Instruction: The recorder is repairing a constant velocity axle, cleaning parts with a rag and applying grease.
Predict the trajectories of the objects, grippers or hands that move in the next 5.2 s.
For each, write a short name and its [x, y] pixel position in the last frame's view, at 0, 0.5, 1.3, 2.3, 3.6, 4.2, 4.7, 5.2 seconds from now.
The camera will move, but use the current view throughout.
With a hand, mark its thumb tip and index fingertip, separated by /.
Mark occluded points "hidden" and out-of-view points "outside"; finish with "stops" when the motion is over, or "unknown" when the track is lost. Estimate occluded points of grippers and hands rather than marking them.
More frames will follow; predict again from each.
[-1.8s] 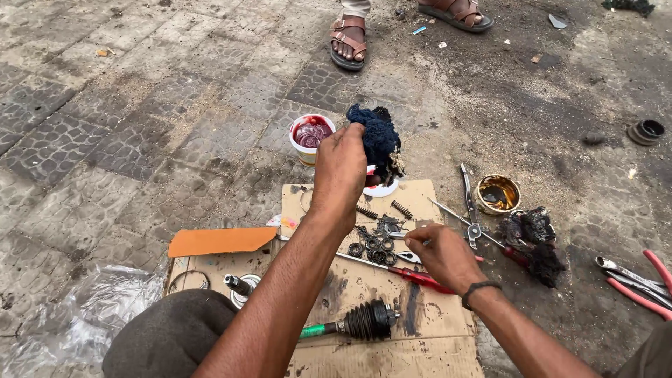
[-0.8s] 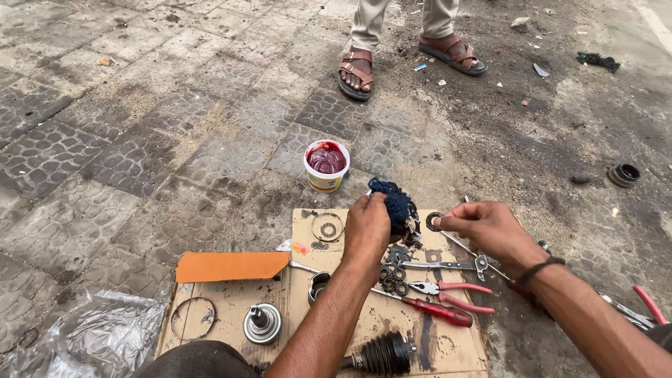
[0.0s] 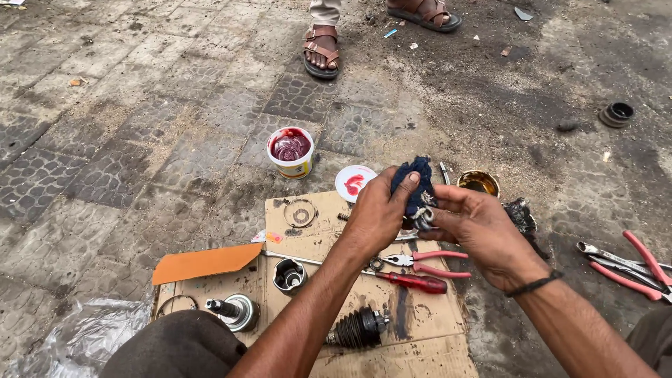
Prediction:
dark blue rag: [416, 187] [429, 183] [437, 191] [429, 188] [440, 206] [474, 184] [434, 200] [424, 181]
small metal bearing ring: hidden hidden hidden hidden [448, 178] [403, 178] hidden hidden
left hand: [414, 174]/[411, 184] [406, 159]/[413, 202] [431, 180]/[440, 202] [414, 160]/[420, 194] [444, 192]/[441, 174] [404, 179]/[403, 177] [420, 195]/[424, 181] [430, 211]/[431, 181]
right hand: [426, 217]/[413, 191] [465, 185]/[446, 188] [458, 191]/[446, 175] [434, 196]/[430, 175] [466, 187]/[454, 184] [474, 190]/[472, 159] [443, 197]/[434, 180] [468, 174]/[446, 155]

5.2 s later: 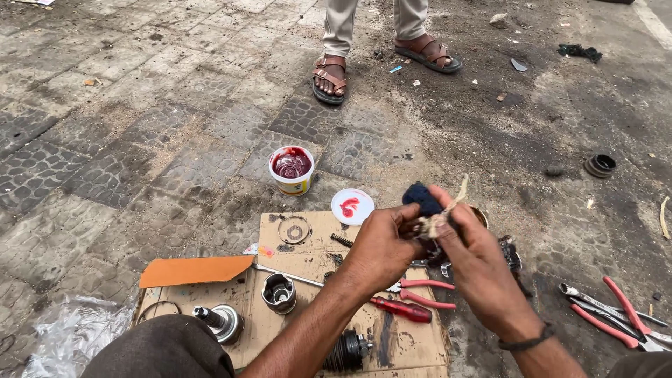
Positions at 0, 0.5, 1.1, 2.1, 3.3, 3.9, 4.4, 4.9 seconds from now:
dark blue rag: [423, 210] [455, 231] [438, 229] [424, 219] [435, 232] [429, 228] [413, 215] [420, 205]
left hand: [428, 240]/[430, 211] [441, 240]/[432, 203] [417, 221]/[432, 218] [411, 200]/[413, 221] [442, 246]/[438, 227] [436, 223]/[432, 229] [426, 212]/[429, 216] [414, 184]/[422, 205]
right hand: [466, 208]/[446, 188] [470, 213]/[459, 215] [467, 222]/[451, 233] [456, 201]/[433, 226] [454, 210]/[455, 199] [443, 223]/[437, 221] [437, 238]/[436, 201] [447, 230]/[444, 199]

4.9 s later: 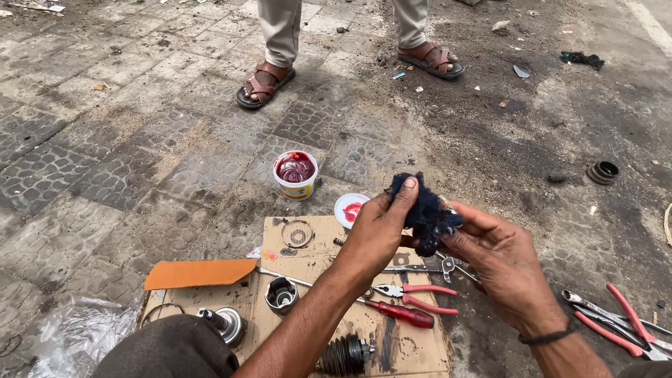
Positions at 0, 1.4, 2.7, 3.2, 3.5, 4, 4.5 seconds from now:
dark blue rag: [422, 211] [382, 209] [439, 246] [403, 214] [452, 235] [456, 241] [362, 166]
small metal bearing ring: hidden [430, 231] [454, 222] [471, 214] [463, 216] [435, 310] [415, 376]
left hand: [416, 190]/[424, 210] [401, 217]/[372, 197] [436, 252]/[448, 231] [404, 220]/[415, 218] [446, 235]/[455, 214] [451, 245]/[450, 252] [356, 161]/[364, 168]
right hand: [449, 236]/[446, 205] [446, 233]/[426, 218] [461, 234]/[446, 221] [459, 230]/[462, 202] [459, 241]/[458, 206] [467, 253]/[465, 223] [418, 376]/[411, 362]

